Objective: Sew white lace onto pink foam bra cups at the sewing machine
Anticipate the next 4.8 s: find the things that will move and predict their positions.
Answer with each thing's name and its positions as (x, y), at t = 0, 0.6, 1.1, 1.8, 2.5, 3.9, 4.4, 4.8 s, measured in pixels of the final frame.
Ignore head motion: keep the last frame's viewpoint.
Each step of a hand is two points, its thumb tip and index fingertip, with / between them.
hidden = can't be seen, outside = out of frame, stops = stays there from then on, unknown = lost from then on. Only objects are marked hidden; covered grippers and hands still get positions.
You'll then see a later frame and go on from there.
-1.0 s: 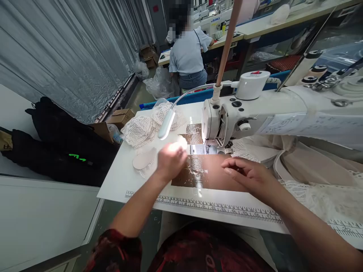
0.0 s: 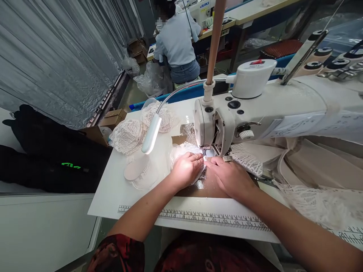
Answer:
pink foam bra cup with white lace: (185, 158) (185, 154) (186, 152) (201, 189) (196, 180) (189, 170) stops
left hand: (204, 164)/(206, 163) (202, 161)/(205, 157) (195, 160)/(198, 150) (204, 180)/(208, 172) (196, 169)/(204, 158) (199, 180)/(206, 177) stops
right hand: (217, 169)/(206, 165) (217, 168)/(207, 165) (216, 169)/(206, 166) (215, 171)/(205, 167) (215, 167)/(207, 162) (222, 182)/(211, 183) (219, 181)/(213, 184) (219, 179)/(209, 178)

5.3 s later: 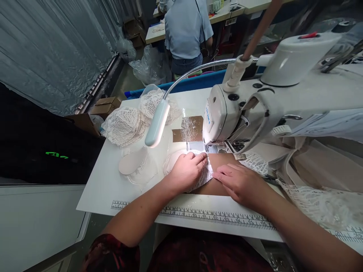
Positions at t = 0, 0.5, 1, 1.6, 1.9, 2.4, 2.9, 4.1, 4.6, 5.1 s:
pink foam bra cup with white lace: (192, 170) (192, 166) (188, 152) (185, 145) (185, 143) (192, 166) (194, 169) (190, 153) (188, 147) (187, 144)
left hand: (201, 168)/(206, 159) (197, 166)/(206, 155) (198, 160)/(206, 153) (198, 157)/(206, 152) (197, 154)/(205, 147) (200, 162)/(197, 159) (204, 167)/(205, 160) (203, 162)/(207, 156) (201, 158)/(205, 151) (203, 167)/(207, 160)
right hand: (225, 178)/(215, 179) (223, 173)/(215, 176) (218, 166)/(209, 162) (220, 162)/(208, 154) (221, 162)/(207, 155) (219, 162)/(208, 157) (219, 164)/(208, 159) (217, 162)/(208, 158) stops

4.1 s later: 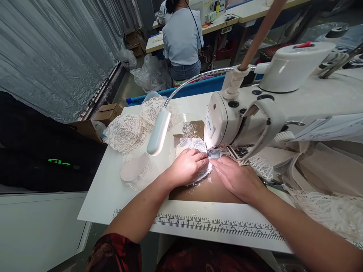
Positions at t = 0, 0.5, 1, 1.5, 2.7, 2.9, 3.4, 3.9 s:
pink foam bra cup with white lace: (193, 159) (190, 152) stops
left hand: (206, 168)/(209, 161) (204, 163)/(208, 156) (207, 173)/(210, 166) (204, 170)/(208, 164) (207, 171)/(210, 164) (205, 171)/(209, 167) (206, 174)/(209, 172) (207, 167)/(211, 163)

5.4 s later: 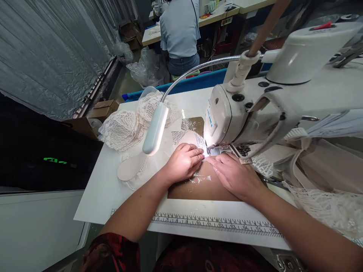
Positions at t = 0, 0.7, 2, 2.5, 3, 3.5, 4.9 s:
pink foam bra cup with white lace: (188, 144) (176, 140) stops
pink foam bra cup with white lace: (134, 168) (134, 168) hidden (202, 181) (203, 182) (200, 180) (194, 176)
left hand: (203, 161)/(206, 158) (188, 149)/(191, 143) unknown
right hand: (217, 166)/(207, 158) (215, 166)/(206, 159) (222, 170)/(217, 169) (217, 177)/(219, 183) (216, 172)/(210, 161) (215, 169)/(212, 160) (223, 166)/(211, 163)

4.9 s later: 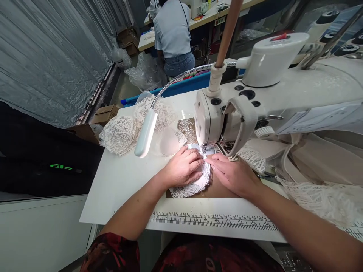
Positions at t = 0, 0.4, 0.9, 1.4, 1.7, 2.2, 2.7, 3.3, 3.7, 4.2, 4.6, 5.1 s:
pink foam bra cup with white lace: (191, 175) (189, 172) (188, 169) (187, 166) (187, 166) (188, 163) (188, 163) (188, 163) (188, 161) (189, 161) (188, 158) (186, 155)
left hand: (203, 174)/(205, 162) (200, 170)/(203, 159) (187, 159)/(183, 153) unknown
right hand: (217, 164)/(206, 163) (216, 164)/(204, 158) (209, 174)/(202, 171) (206, 177)/(200, 172) (206, 177)/(200, 172) (207, 177)/(201, 173) (214, 164)/(203, 158) (215, 162)/(203, 157) (218, 161)/(207, 156) (215, 162)/(205, 158) stops

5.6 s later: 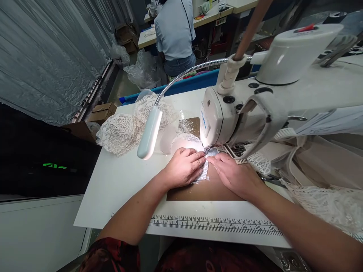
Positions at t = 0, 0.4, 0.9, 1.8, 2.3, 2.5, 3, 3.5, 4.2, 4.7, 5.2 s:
pink foam bra cup with white lace: (189, 153) (188, 152) (186, 152) (185, 147) (183, 147) (182, 147) (194, 168) (192, 159) (190, 166) stops
left hand: (203, 170)/(208, 160) (205, 171)/(207, 156) (204, 171)/(206, 157) (201, 163)/(206, 158) (198, 161)/(204, 152) (200, 161)/(202, 150) (203, 196)/(202, 175) (199, 165)/(188, 171) (198, 178)/(188, 179) (205, 179)/(206, 174) (205, 175)/(207, 166)
right hand: (220, 165)/(208, 159) (222, 167)/(210, 162) (219, 175)/(207, 171) (220, 165)/(206, 158) (222, 164)/(207, 158) (220, 164)/(208, 158) (220, 167)/(208, 163) (217, 168)/(209, 162) (211, 178)/(207, 177) (224, 183)/(212, 179) (224, 184)/(214, 181)

